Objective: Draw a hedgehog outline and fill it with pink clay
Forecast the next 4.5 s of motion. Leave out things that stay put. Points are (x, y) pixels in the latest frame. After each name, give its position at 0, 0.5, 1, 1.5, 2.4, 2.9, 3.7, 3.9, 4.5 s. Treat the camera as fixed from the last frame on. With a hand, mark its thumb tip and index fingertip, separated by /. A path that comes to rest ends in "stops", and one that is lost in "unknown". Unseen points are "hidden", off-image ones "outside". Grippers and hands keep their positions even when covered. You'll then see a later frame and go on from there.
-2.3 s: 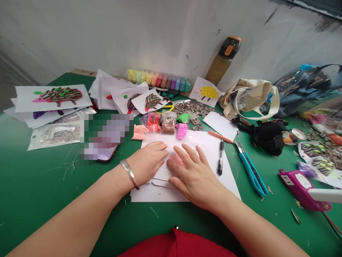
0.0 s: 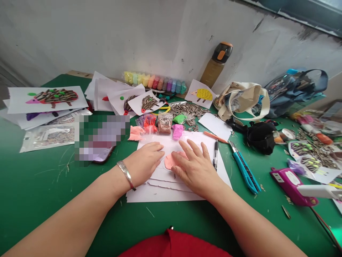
left hand: (160, 159)/(165, 159) (160, 159)/(165, 158) (160, 158)/(165, 158) (161, 158)/(164, 159) (163, 166)/(166, 155) stops
right hand: (174, 167)/(173, 156) (179, 164)/(178, 157) (182, 165)/(179, 156) (188, 164)/(183, 156) (192, 164)/(186, 154) (194, 164)/(188, 157) (198, 167)/(191, 155) (197, 168)/(190, 159) (195, 170)/(189, 162)

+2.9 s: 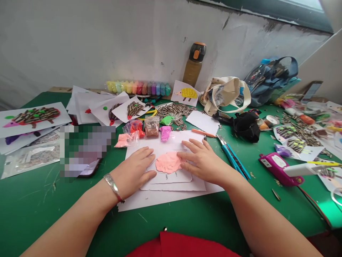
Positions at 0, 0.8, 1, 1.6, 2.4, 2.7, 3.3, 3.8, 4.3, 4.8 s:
right hand: (182, 164)/(177, 158) (186, 166)/(180, 155) (186, 168)/(179, 159) (184, 170)/(179, 162) (185, 175)/(179, 162) (184, 184)/(177, 168) (184, 185)/(177, 173) (178, 183)/(176, 165) (178, 182)/(174, 165) (180, 177)/(175, 160)

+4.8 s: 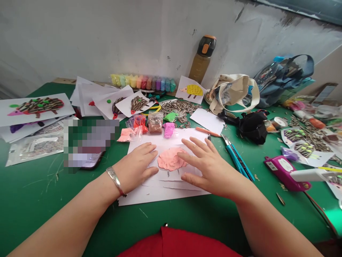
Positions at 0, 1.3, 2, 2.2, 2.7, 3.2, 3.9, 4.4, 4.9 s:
left hand: (157, 167)/(158, 157) (157, 168)/(159, 157) (157, 167)/(159, 158) (156, 165)/(157, 151) (125, 142)/(126, 136) (108, 150)/(103, 146) (169, 174)/(167, 152) stops
right hand: (183, 175)/(177, 157) (179, 172)/(177, 148) (178, 182)/(174, 156) (180, 173)/(174, 149) (183, 165)/(176, 159) (185, 164)/(178, 156) (201, 158)/(185, 156) (199, 160)/(182, 148) (188, 167)/(182, 150)

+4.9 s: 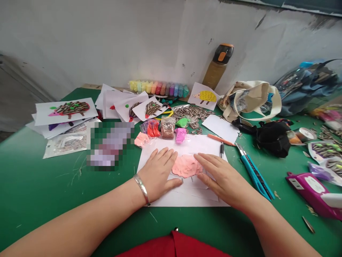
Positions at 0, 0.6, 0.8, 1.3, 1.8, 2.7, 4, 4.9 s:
right hand: (200, 174)/(193, 156) (196, 177)/(191, 161) (197, 176)/(191, 160) (200, 176)/(193, 160) (201, 178)/(194, 163) (199, 173)/(193, 159) (193, 182)/(186, 161) (183, 197)/(175, 171)

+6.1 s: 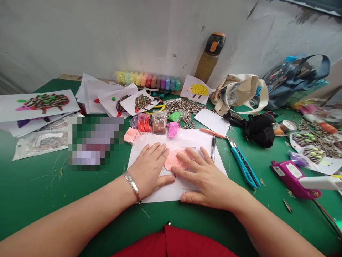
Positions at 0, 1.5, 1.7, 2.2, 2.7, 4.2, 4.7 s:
left hand: (173, 178)/(170, 152) (172, 178)/(168, 152) (172, 178)/(168, 152) (173, 179)/(168, 152) (172, 178)/(168, 152) (170, 174)/(170, 145) (170, 174)/(169, 144)
right hand: (182, 199)/(172, 169) (180, 196)/(170, 171) (184, 192)/(174, 168) (185, 196)/(174, 173) (181, 192)/(173, 161) (161, 184)/(161, 156) (161, 186)/(160, 157)

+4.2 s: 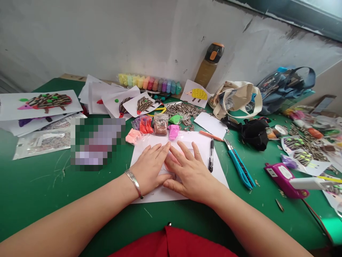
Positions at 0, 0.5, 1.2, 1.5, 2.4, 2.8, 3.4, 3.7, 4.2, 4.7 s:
left hand: (172, 175)/(172, 146) (172, 174)/(171, 146) (174, 176)/(171, 148) (172, 178)/(170, 151) stops
right hand: (164, 184)/(163, 157) (165, 185)/(163, 158) (172, 188)/(166, 167) (179, 182)/(171, 173) (177, 190)/(170, 165) (174, 189)/(169, 164) (177, 176)/(174, 154) (178, 174)/(175, 153) (179, 169)/(176, 151) (177, 170)/(174, 152)

